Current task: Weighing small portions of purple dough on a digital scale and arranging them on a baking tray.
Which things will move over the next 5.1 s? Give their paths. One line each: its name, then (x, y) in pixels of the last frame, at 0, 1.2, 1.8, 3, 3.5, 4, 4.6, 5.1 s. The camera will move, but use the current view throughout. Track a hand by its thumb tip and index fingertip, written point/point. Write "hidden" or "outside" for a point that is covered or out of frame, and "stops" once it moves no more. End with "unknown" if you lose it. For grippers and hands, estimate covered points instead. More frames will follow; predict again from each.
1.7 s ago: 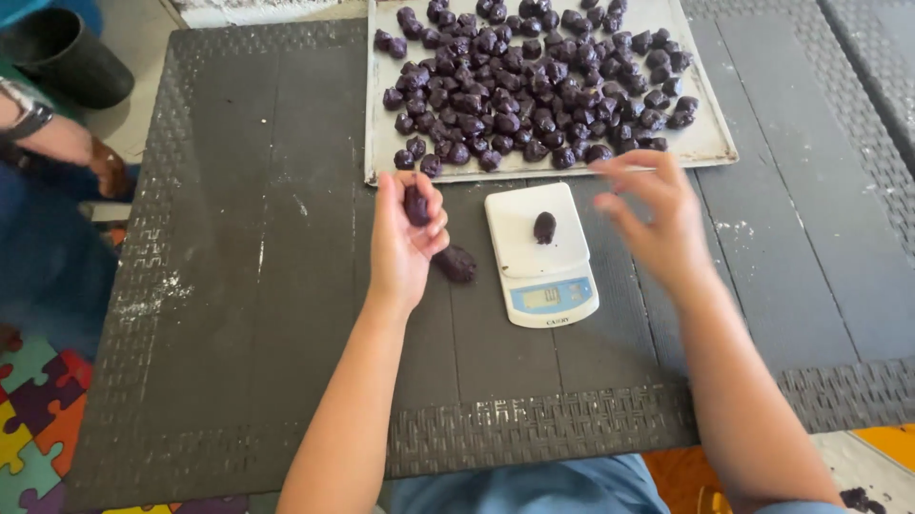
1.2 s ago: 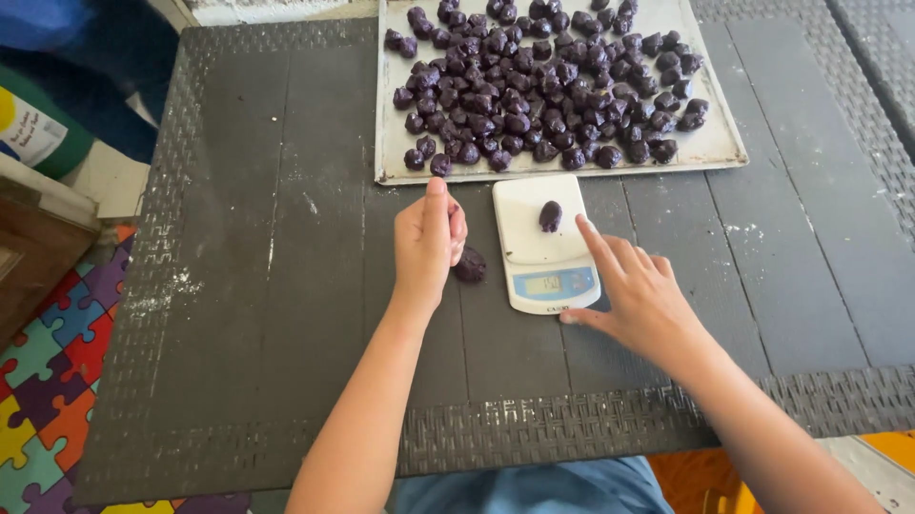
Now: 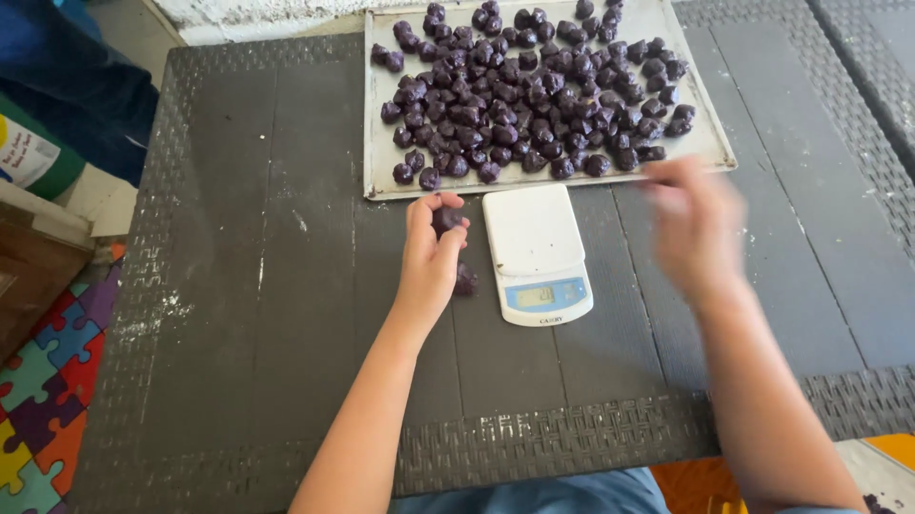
purple dough log: (446, 220) (448, 214) hidden hidden (456, 242) (474, 238) (481, 234) (486, 230)
tapered purple dough portion: hidden (619, 206) (534, 244) (583, 208) (541, 237) (561, 235) (684, 145) (696, 147)
left hand: (459, 230)/(458, 207) (441, 206)/(461, 177) (449, 210)/(467, 207) (468, 217)/(482, 240) (448, 212)/(443, 269) (487, 235)/(498, 232) (430, 208)/(436, 191) (490, 245)/(500, 221)
right hand: (663, 194)/(648, 184) (594, 223)/(615, 175) (556, 252)/(544, 227) (576, 229)/(596, 203) (576, 216)/(568, 207) (555, 248)/(549, 222) (704, 171)/(799, 95) (666, 176)/(680, 120)

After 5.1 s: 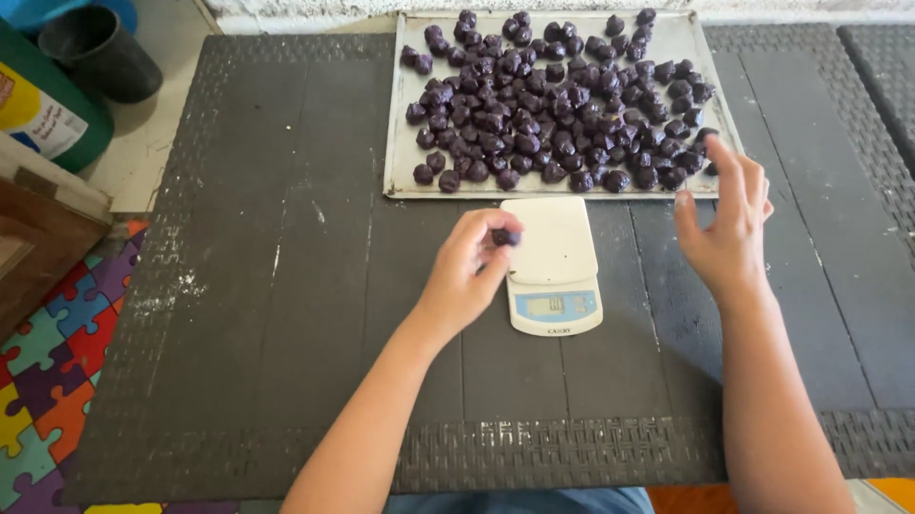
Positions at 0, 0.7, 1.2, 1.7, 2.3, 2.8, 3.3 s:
large purple dough lump: hidden hidden (426, 253) (533, 279) (571, 327) (527, 298) (546, 299)
left hand: (506, 252)/(518, 229) (470, 278)/(461, 253) (409, 193)/(438, 246) (485, 168)/(455, 93) (513, 278)/(487, 192) (526, 229)/(567, 271) (547, 290)/(540, 316)
right hand: (686, 198)/(705, 144) (635, 218)/(619, 201) (548, 249)/(529, 233) (594, 267)/(538, 186) (653, 336)/(584, 222) (534, 300)/(538, 256) (552, 308)/(540, 284)

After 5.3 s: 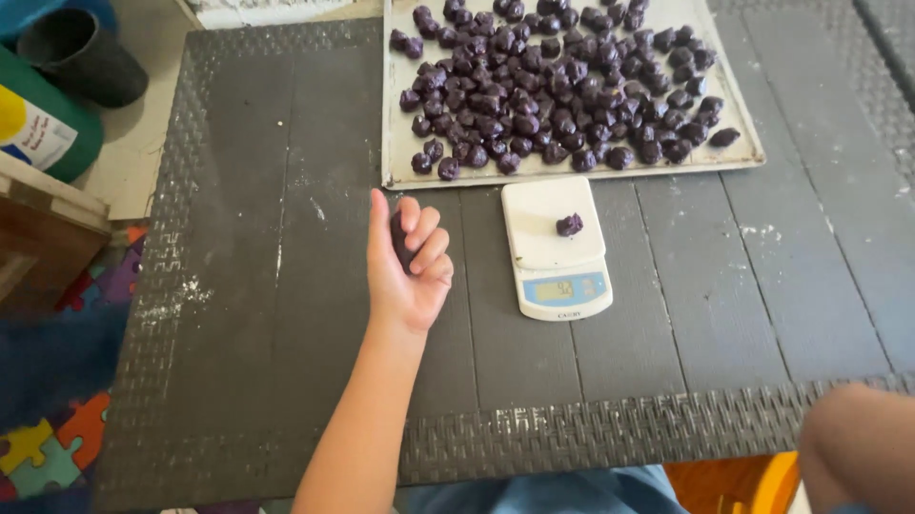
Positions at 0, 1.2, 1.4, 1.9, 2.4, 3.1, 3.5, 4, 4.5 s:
large purple dough lump: (402, 240) (474, 230) (510, 232) (548, 293) (439, 196) (488, 244) (516, 272) (450, 237) (442, 208)
small purple dough ball: (569, 226) outside outside outside stops
pointed purple dough ball: hidden hidden hidden hidden (555, 212) (548, 245) (557, 270) (565, 227) (565, 227)
left hand: (380, 193)/(410, 230) (457, 210)/(489, 208) (502, 232)/(480, 181) (551, 299)/(541, 202) (427, 198)/(441, 163) (526, 248)/(526, 247) (552, 261)/(545, 274) (448, 212)/(457, 183) (432, 211)/(437, 188)
right hand: (833, 127)/(779, 62) outside (670, 142)/(672, 72) (549, 314)/(534, 287) (594, 207)/(592, 185) (544, 261)/(542, 231) (548, 280)/(541, 257) (628, 184)/(624, 158) (571, 230)/(561, 217)

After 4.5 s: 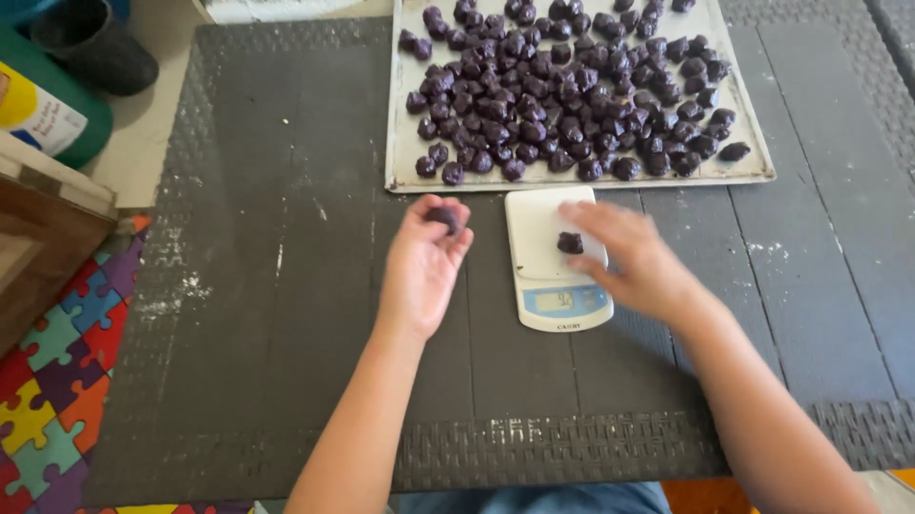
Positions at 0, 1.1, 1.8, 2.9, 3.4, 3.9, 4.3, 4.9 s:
large purple dough lump: (443, 218) (540, 287) (474, 248) hidden (491, 249) (501, 264) (510, 278) (523, 298)
left hand: (433, 221)/(439, 198) (528, 272)/(530, 225) (463, 227)/(495, 256) (522, 262)/(518, 262) (501, 247)/(514, 221) (472, 236)/(500, 253) (501, 250)/(504, 274) (551, 288)/(537, 310)
right hand: (573, 247)/(564, 233) (547, 307)/(536, 258) (623, 218)/(612, 194) (588, 241)/(589, 232) (606, 208)/(600, 202) (608, 237)/(603, 206) (567, 263)/(559, 236) (566, 296)/(564, 270)

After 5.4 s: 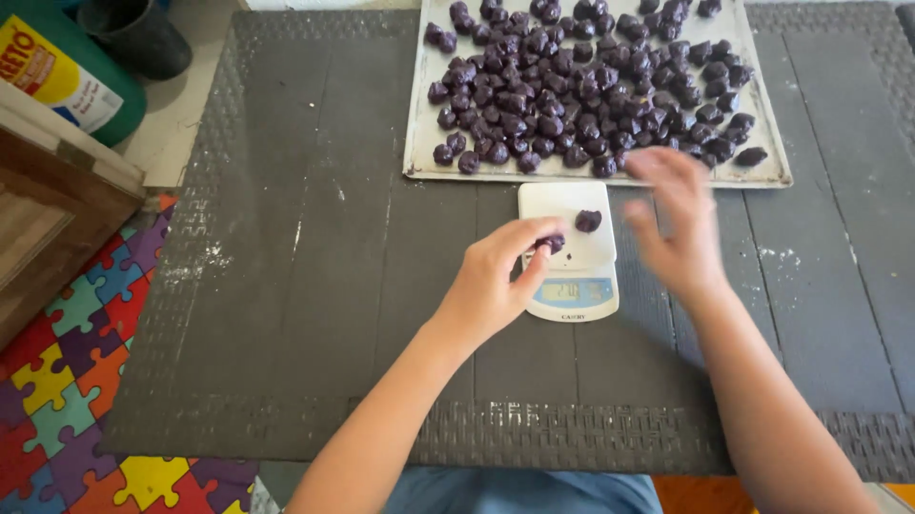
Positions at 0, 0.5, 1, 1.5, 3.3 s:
large purple dough lump: (550, 243) (513, 203) (542, 210) (569, 215) hidden
round purple dough portion: (588, 220) (588, 220) (588, 220) (698, 186) hidden
left hand: (547, 245)/(564, 223) (494, 194)/(518, 177) (580, 265)/(592, 258) (570, 218)/(578, 193) (465, 219)/(456, 267)
right hand: (630, 202)/(631, 171) (681, 183)/(662, 169) (641, 202)/(623, 197) (676, 186)/(697, 171) unknown

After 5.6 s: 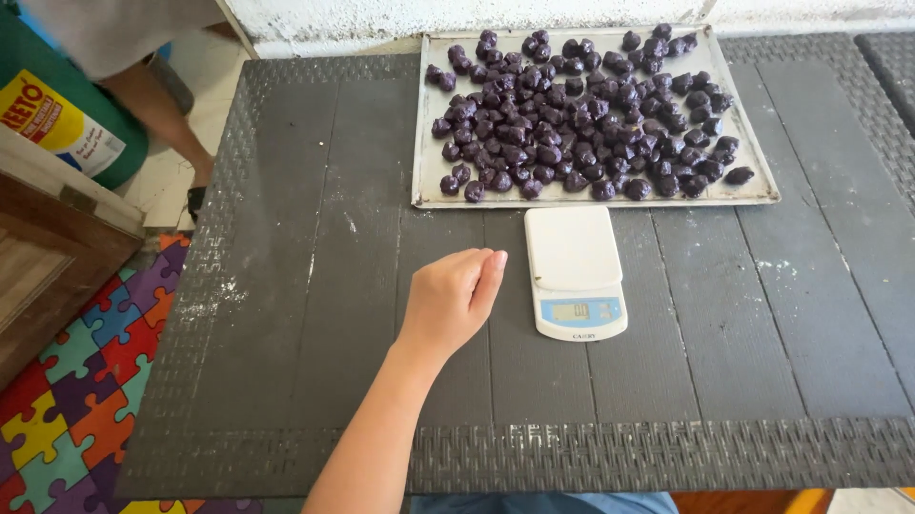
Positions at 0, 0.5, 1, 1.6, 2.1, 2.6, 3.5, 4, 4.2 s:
large purple dough lump: hidden (571, 261) (590, 264) (538, 261) (539, 301) (586, 260) stops
left hand: (499, 253)/(480, 300) (522, 264)/(545, 221) (546, 280)/(564, 268) (526, 264)/(550, 254) (537, 280)/(551, 277) (461, 233)/(465, 271) (474, 247)/(481, 227) (504, 255)/(518, 258) (539, 281)/(546, 275)

